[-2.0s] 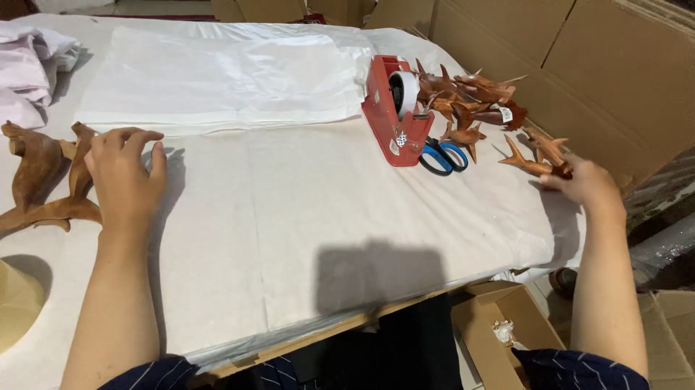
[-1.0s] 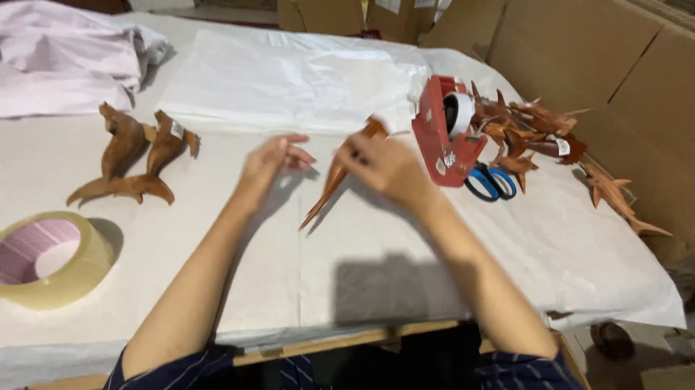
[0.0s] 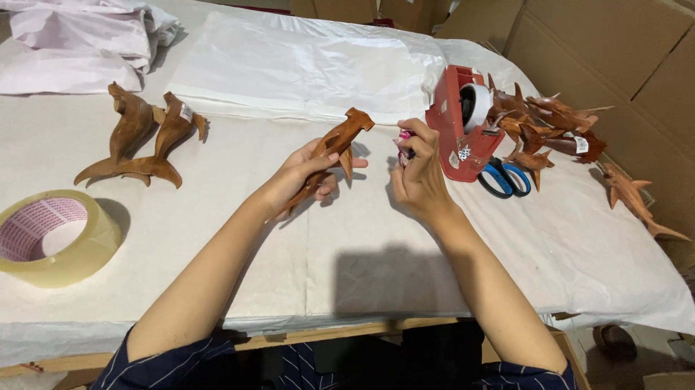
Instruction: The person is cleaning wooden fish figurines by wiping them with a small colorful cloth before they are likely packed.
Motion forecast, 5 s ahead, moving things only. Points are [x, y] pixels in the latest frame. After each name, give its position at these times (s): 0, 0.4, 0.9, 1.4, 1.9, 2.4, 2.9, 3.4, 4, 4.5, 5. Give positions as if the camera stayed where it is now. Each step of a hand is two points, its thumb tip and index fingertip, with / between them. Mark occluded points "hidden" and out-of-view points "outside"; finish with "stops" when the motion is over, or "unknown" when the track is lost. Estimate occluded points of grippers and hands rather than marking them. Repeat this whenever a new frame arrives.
wooden hammerhead shark figurine: [326, 157] [332, 170] [337, 170] [342, 179] [346, 157] [353, 148] [348, 144] [274, 96] [269, 99] [269, 98] [324, 127]
small colorful cloth: [405, 146] [360, 156] [398, 135] [391, 161] [406, 148] [399, 167] [377, 182] hidden hidden hidden [389, 163]
left hand: [341, 152]/[349, 143] [351, 175]/[349, 145] [352, 184]/[357, 151] [347, 197]/[355, 161] [338, 176]/[336, 149] [342, 164]/[338, 137] [336, 161]/[331, 138] [272, 122]/[256, 104] [267, 122]/[252, 107] [269, 122]/[253, 109] [314, 147]/[306, 127]
right hand: [402, 160]/[402, 149] [366, 161]/[361, 142] [398, 138]/[392, 125] [371, 159]/[367, 154] [395, 141]/[398, 134] [413, 137]/[396, 122] [363, 168]/[357, 159] [400, 137]/[385, 115] [404, 95]/[404, 90] [401, 83]/[401, 87] [386, 153]/[393, 132]

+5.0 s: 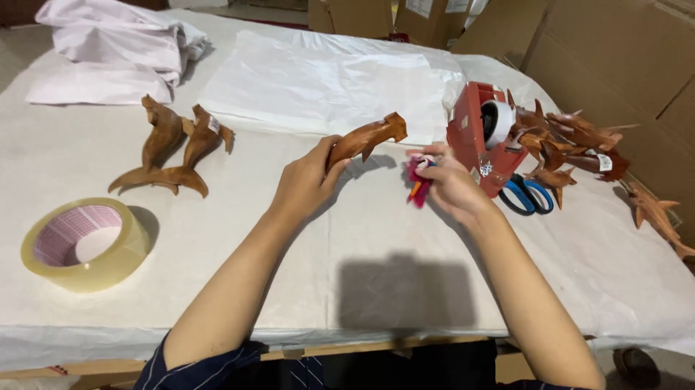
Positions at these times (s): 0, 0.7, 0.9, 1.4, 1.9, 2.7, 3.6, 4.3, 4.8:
wooden hammerhead shark figurine: [358, 141] [372, 174] [373, 172] [375, 178] [379, 172] [377, 191] [371, 183] [416, 144] [383, 147]
small colorful cloth: [419, 177] [420, 181] [424, 178] [420, 177] [444, 163] [396, 195] [390, 190] [426, 181] [403, 190]
left hand: [349, 161]/[341, 140] [359, 187]/[354, 165] [359, 185]/[354, 163] [363, 190]/[357, 167] [368, 184]/[363, 163] [381, 189]/[380, 168] [377, 185]/[381, 146] [406, 201]/[396, 155] [384, 182]/[377, 138]
right hand: [417, 167]/[424, 147] [401, 173]/[399, 163] [411, 163]/[410, 174] [400, 177]/[399, 165] [445, 144]/[441, 143] [385, 192]/[379, 177] [377, 197]/[374, 168] [431, 149]/[426, 135] [399, 171]/[403, 143]

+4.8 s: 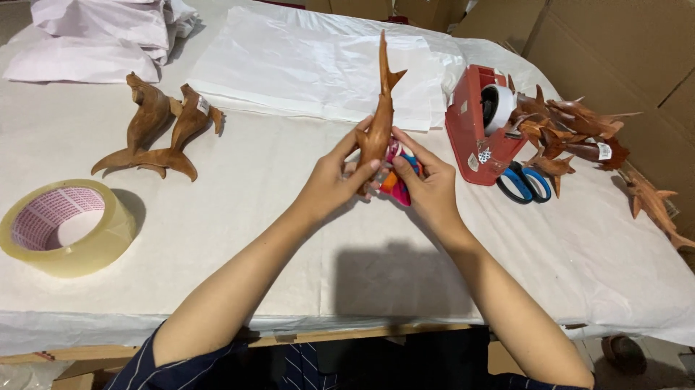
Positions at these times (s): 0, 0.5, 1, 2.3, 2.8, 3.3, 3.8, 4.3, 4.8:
wooden hammerhead shark figurine: [378, 130] [371, 165] [368, 177] [248, 205] [208, 192] [188, 193] [172, 190] [144, 185] [146, 175]
small colorful cloth: [397, 175] [381, 177] [390, 170] [304, 190] [249, 171] [237, 174] [192, 166] [179, 147] [135, 152]
roll of clear packing tape: [67, 225] [67, 225] [67, 225] [67, 225] [67, 225] outside [8, 232] stops
left hand: [379, 166]/[372, 120] [375, 175]/[376, 138] [383, 197]/[378, 135] [246, 221]/[242, 175] [178, 188]/[167, 171] [174, 193]/[135, 178] [146, 178]/[156, 175] [123, 180]/[149, 185] [144, 178]/[151, 163]
right hand: [394, 156]/[399, 127] [376, 175]/[368, 138] [382, 168]/[375, 148] [296, 194]/[284, 170] [225, 160]/[229, 153] [212, 164]/[219, 158] [183, 170]/[176, 161] [167, 144]/[175, 149] [125, 166]/[110, 149]

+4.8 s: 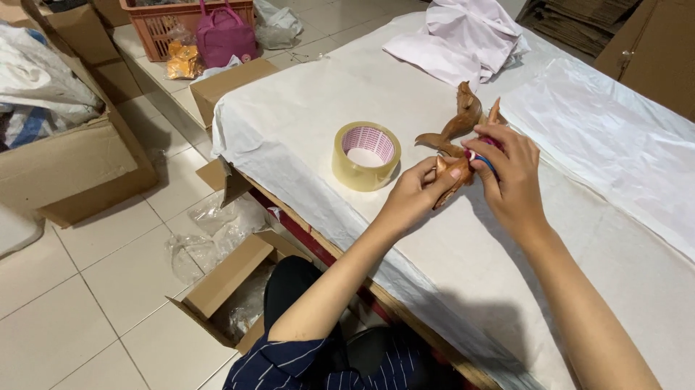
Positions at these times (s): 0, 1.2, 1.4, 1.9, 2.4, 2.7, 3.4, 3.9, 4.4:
wooden hammerhead shark figurine: [458, 169] [321, 190] [296, 189] [289, 188] [324, 189] [334, 218] [308, 243] [319, 256] [341, 245]
small colorful cloth: [482, 155] [346, 151] [361, 162] [402, 142] [362, 158] [340, 163] [353, 193] [357, 194] [366, 196]
roll of clear packing tape: [366, 155] [366, 155] [369, 162] [401, 167] [416, 160] stops
left hand: [463, 172]/[461, 161] [319, 179]/[316, 159] [294, 183]/[289, 162] [288, 178]/[290, 160] [314, 176]/[325, 159] [337, 208]/[342, 187] [310, 236]/[313, 210] [320, 248]/[322, 225] [345, 243]/[344, 221]
right hand: [472, 161]/[464, 142] [344, 159]/[337, 141] [357, 165]/[350, 153] [392, 139]/[391, 133] [349, 163]/[348, 147] [338, 183]/[330, 167] [329, 198]/[329, 193] [342, 175]/[332, 176] [347, 194]/[344, 195]

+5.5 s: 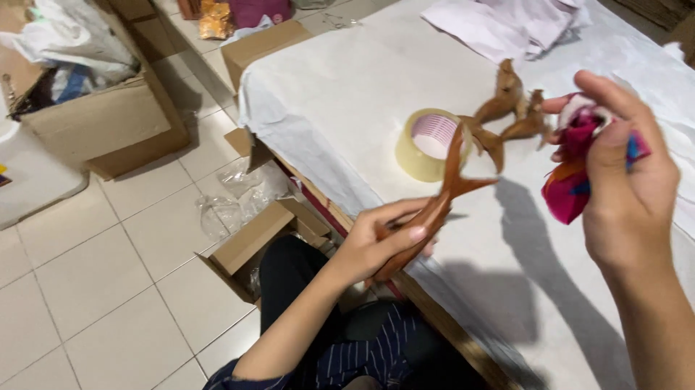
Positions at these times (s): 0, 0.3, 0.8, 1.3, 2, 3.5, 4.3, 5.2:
wooden hammerhead shark figurine: [426, 222] [567, 180] [644, 217] [641, 239] [668, 269] outside outside outside
small colorful cloth: [581, 157] [694, 202] outside outside outside outside outside outside
left hand: [423, 235]/[439, 200] [576, 159]/[601, 144] [677, 178]/[687, 191] [688, 214]/outside outside outside/[687, 270] outside outside
right hand: [613, 124]/[581, 82] outside outside outside outside outside outside outside

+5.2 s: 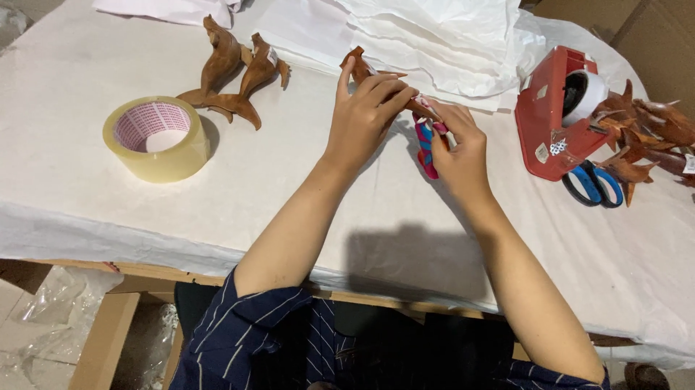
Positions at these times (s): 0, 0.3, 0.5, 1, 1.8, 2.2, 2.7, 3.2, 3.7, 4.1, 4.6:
wooden hammerhead shark figurine: [391, 89] [401, 98] [404, 96] [387, 66] [422, 101] [424, 91] [433, 99] [429, 98] [433, 111] [424, 115] [427, 86]
small colorful cloth: [428, 142] [435, 142] [443, 131] [488, 116] [448, 134] [483, 117] [446, 133] [431, 133] [485, 114] [445, 124] [471, 127]
left hand: [403, 96]/[413, 92] [402, 98]/[416, 94] [403, 97]/[421, 89] [392, 82]/[391, 43] [435, 118]/[416, 84] [434, 110]/[426, 89] [435, 101]/[436, 85] [414, 96]/[426, 102] [422, 109]/[429, 109] [428, 106]/[430, 98] [423, 101]/[419, 82]
right hand: [438, 130]/[423, 99] [436, 125]/[431, 111] [455, 119]/[444, 116] [497, 102]/[489, 94] [445, 121]/[439, 108] [484, 96]/[480, 93] [447, 117]/[446, 98] [441, 120]/[441, 101] [504, 102]/[502, 76] [455, 115]/[443, 93] [470, 97]/[471, 89]

